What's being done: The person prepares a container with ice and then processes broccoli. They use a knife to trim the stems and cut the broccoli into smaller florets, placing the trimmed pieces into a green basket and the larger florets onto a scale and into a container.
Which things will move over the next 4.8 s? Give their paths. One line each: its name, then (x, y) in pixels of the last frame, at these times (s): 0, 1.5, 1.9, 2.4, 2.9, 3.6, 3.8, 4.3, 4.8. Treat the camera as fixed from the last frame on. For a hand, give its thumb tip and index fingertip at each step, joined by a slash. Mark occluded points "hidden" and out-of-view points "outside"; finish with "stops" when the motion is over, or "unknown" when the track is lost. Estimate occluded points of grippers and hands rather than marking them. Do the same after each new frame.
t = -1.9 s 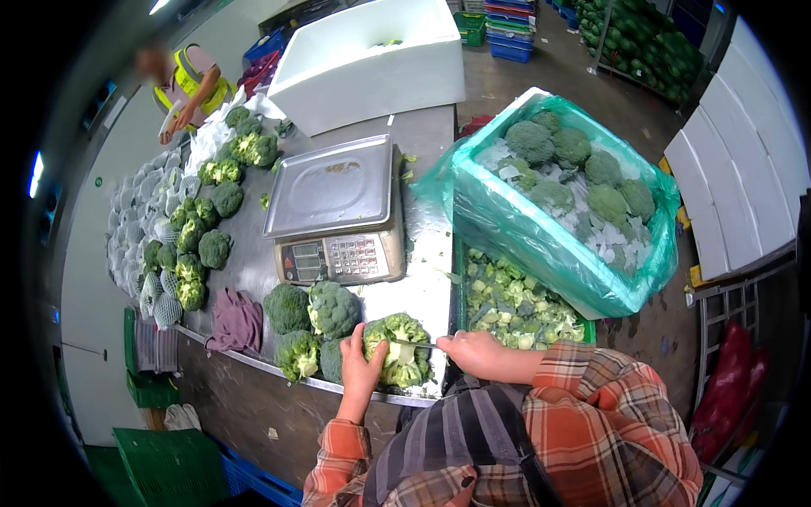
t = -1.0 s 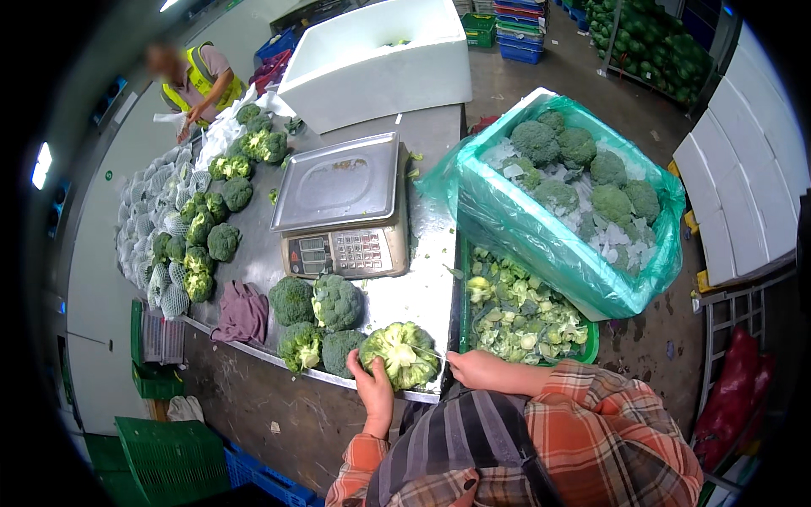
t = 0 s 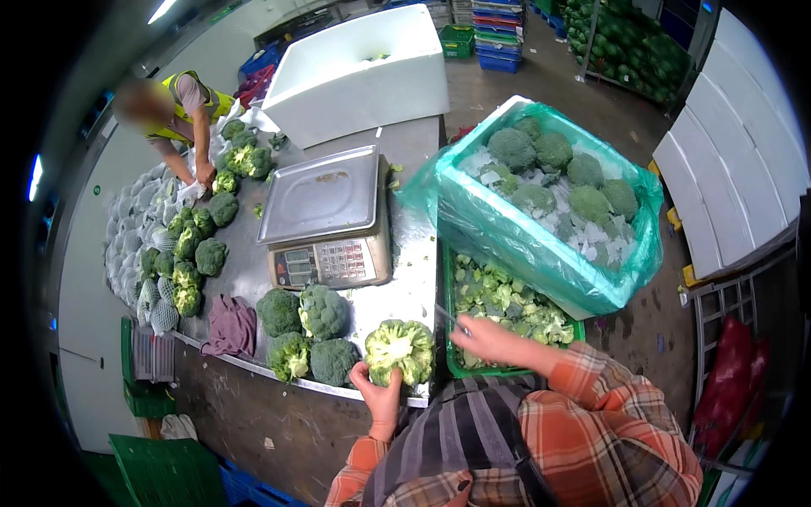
knife: (451, 321) (403, 349) (433, 359) (414, 280) (397, 203) (479, 313) (471, 317) (467, 325) (424, 253)
broccoli head: (399, 351) (371, 355) (381, 355) (354, 367) (301, 260) (316, 203) (317, 203) (172, 176) (183, 185)
broccoli floret: hidden (387, 331) (398, 322) (413, 309) (317, 49) hidden hidden hidden hidden
left hand: (398, 370)/(371, 361) (369, 369)/(346, 369) (372, 374)/(348, 370) (337, 385)/(327, 368) (287, 282)/(275, 278) (270, 201)/(256, 206) (318, 205)/(296, 194) (167, 215)/(174, 208) (295, 279)/(291, 271)
right hand: (456, 337)/(466, 336) (414, 359)/(420, 365) (428, 360)/(438, 349) (413, 298)/(416, 297) (382, 217)/(390, 219) (467, 332)/(469, 331) (458, 336)/(461, 336) (450, 335)/(454, 339) (410, 278)/(413, 272)

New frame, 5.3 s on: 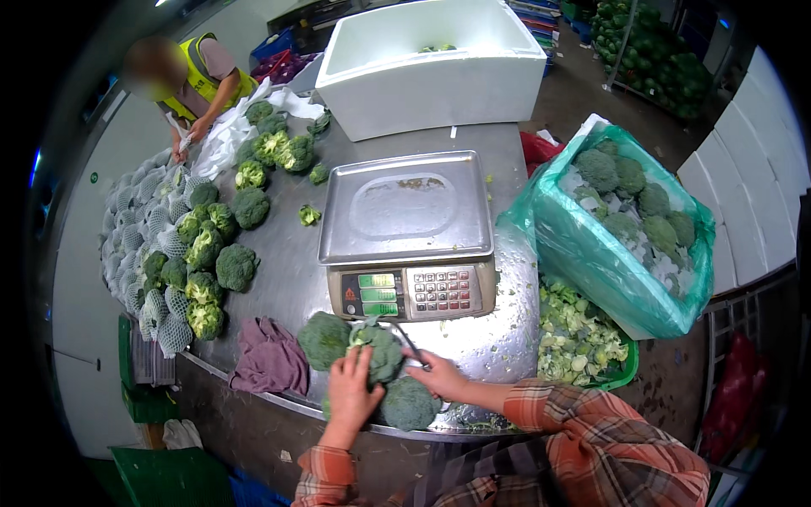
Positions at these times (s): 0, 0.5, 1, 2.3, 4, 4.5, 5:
knife: (412, 347) (495, 277) (559, 293) (582, 375) (490, 370) (509, 390) (498, 380)
broccoli head: (597, 170) (597, 170) (597, 170) (531, 357) (462, 398) (488, 408) (467, 402)
pale green broccoli head: (376, 351) (350, 354) stops
left hand: (377, 387)/(367, 348) (307, 250)/(322, 255) (343, 222)/(339, 221) (514, 367)/(494, 330) (456, 412)/(418, 406) (478, 417)/(451, 398) (472, 424)/(440, 414)
right hand: (408, 372)/(403, 353) (490, 278)/(492, 269) (549, 316)/(543, 301) (577, 379)/(574, 376) (517, 376)/(516, 371) (528, 397)/(528, 388) (514, 389)/(515, 382)

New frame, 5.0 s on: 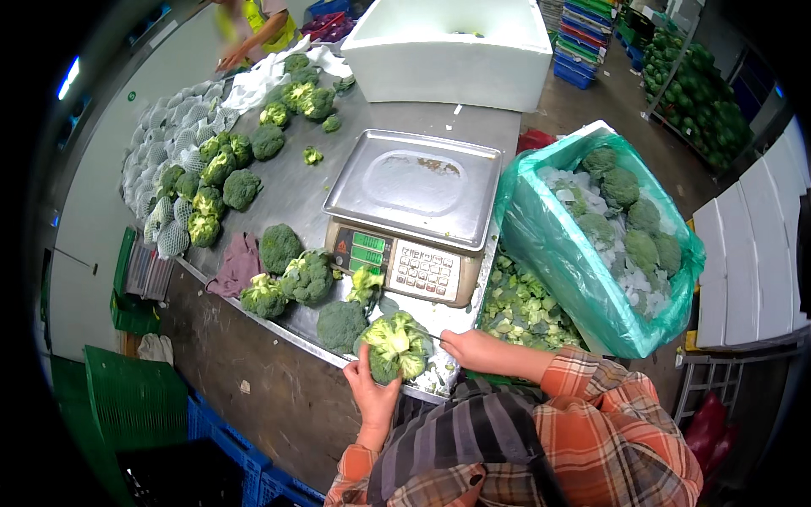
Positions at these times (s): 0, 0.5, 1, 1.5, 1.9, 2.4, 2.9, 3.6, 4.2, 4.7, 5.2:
knife: (431, 335) (427, 342) (426, 362) hidden hidden hidden hidden (456, 276) (424, 322) (423, 315) (457, 329)
broccoli head: (395, 346) (398, 348) (400, 353) (403, 351) (408, 348) (406, 363) (404, 348) (387, 212) (378, 154) (378, 154) (362, 154)
small broccoli floret: hidden hidden (411, 311) (411, 311) (411, 311) (411, 311) (411, 311) (411, 311) (411, 311) (395, 327) (397, 327)
left hand: (397, 372)/(368, 350) (405, 374)/(378, 352) (402, 378)/(378, 362) (403, 381)/(381, 366) (394, 388)/(381, 355) (391, 346)/(392, 327) (389, 333)/(384, 316) (369, 218)/(369, 199) (369, 179)/(364, 176) (386, 330)/(388, 311) (405, 162)/(387, 148)
right hand: (443, 347)/(447, 343) (443, 351)/(444, 346) (446, 378)/(444, 370) (446, 367)/(440, 362) (438, 372)/(444, 374) (437, 380)/(441, 380) (436, 380)/(439, 381) (439, 297)/(457, 273) (419, 359)/(428, 336) (411, 342)/(417, 324) (440, 346)/(447, 337)

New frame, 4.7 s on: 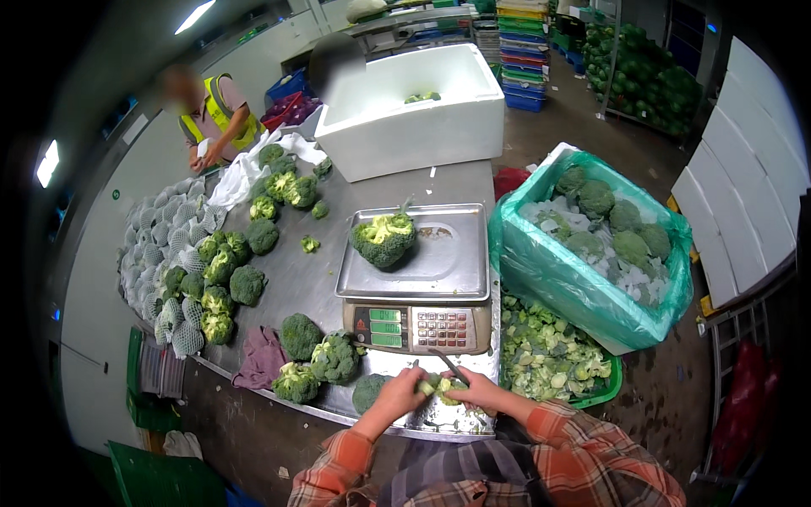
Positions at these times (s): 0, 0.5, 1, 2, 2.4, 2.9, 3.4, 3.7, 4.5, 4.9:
knife: (451, 368) (485, 371) (469, 378) (559, 401) (573, 392) (560, 356) (548, 364) (582, 380) (559, 375) (553, 373)
broccoli head: (384, 240) (367, 239) hidden hidden hidden hidden hidden hidden hidden hidden
light green broccoli head: (631, 247) (631, 247) (634, 249) (640, 252) (598, 252) (533, 368) (526, 370) (483, 307) (432, 244) (436, 234)
broccoli floret: (452, 390) (459, 407) stops
left hand: (421, 389)/(418, 372) (401, 235)/(382, 224) (222, 218)/(228, 212) (625, 260)/(631, 233) (571, 231)/(589, 242) (509, 352)/(518, 342) (514, 372)/(505, 346) (481, 313)/(451, 275) (334, 273)/(307, 266) (447, 265)/(420, 224)
right hand: (447, 394)/(447, 378) (474, 391)/(478, 382) (457, 397)/(458, 393) (548, 410)/(544, 408) (556, 401)/(552, 405) (557, 376)/(554, 374) (556, 377)/(558, 363) (580, 390)/(582, 387) (564, 380)/(559, 376) (554, 385)/(555, 383)

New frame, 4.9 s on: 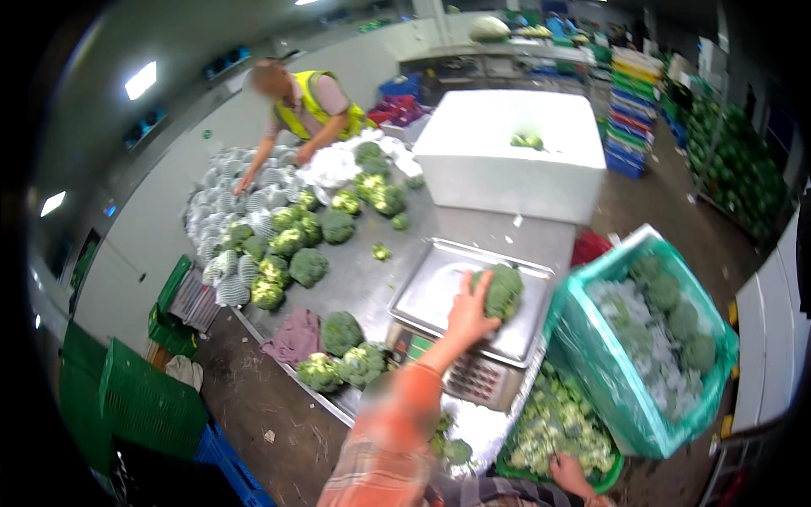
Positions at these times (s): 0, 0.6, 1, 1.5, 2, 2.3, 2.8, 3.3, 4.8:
knife: (556, 450) (558, 454) (553, 465) (544, 465) (554, 459) (561, 455) (575, 446) (594, 458) (590, 448)
light green broccoli head: (498, 292) (295, 213) (295, 213) hidden hidden hidden hidden hidden hidden
leafy broccoli head: (664, 290) (664, 290) (664, 290) (664, 290) (658, 292) (648, 297) (548, 421) (540, 451) (523, 386)
left hand: (500, 320)/(487, 273) (335, 219)/(322, 211) (444, 283)/(436, 260) (550, 395)/(562, 367) (653, 310)/(667, 279) (641, 303)/(646, 275) (531, 422)/(533, 416) (525, 461)/(529, 429) (510, 402)/(508, 361)
right hand: (552, 462)/(554, 460) (555, 460)/(556, 457) (550, 472)/(552, 468) (541, 469)/(541, 472) (546, 476)/(544, 473) (551, 475)/(550, 473) (582, 462)/(586, 448) (583, 468)/(585, 463) (590, 462)/(592, 460)

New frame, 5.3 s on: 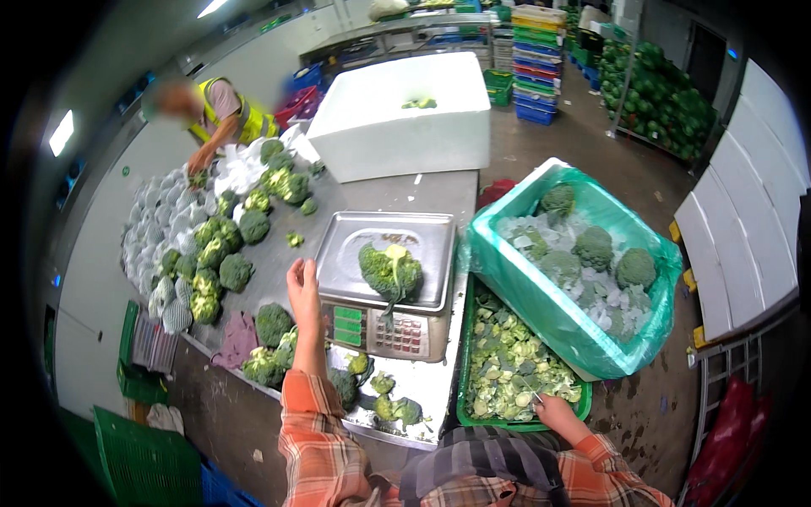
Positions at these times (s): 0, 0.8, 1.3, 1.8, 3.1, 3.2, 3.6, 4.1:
knife: (535, 395) (519, 411) (540, 395) (566, 374) (521, 382) (548, 388) (534, 387) (541, 394)
leafy broccoli head: (390, 271) (210, 192) hidden hidden hidden hidden hidden hidden
leafy broccoli head: (593, 247) (593, 247) (586, 248) (546, 254) (488, 395) (485, 401) (409, 280) (380, 272)
left hand: (317, 262)/(304, 258) (242, 201)/(247, 193) (578, 268)/(600, 255) (540, 247)/(539, 236) (478, 398)/(475, 385) (479, 399)/(479, 382) (397, 294)/(390, 273) (302, 273)/(301, 273)
right hand: (536, 406)/(538, 404) (518, 419)/(522, 419) (516, 429)/(513, 430) (556, 380)/(553, 374) (526, 399)/(525, 396) (544, 399)/(541, 395) (531, 392)/(535, 393) (536, 399)/(540, 394)

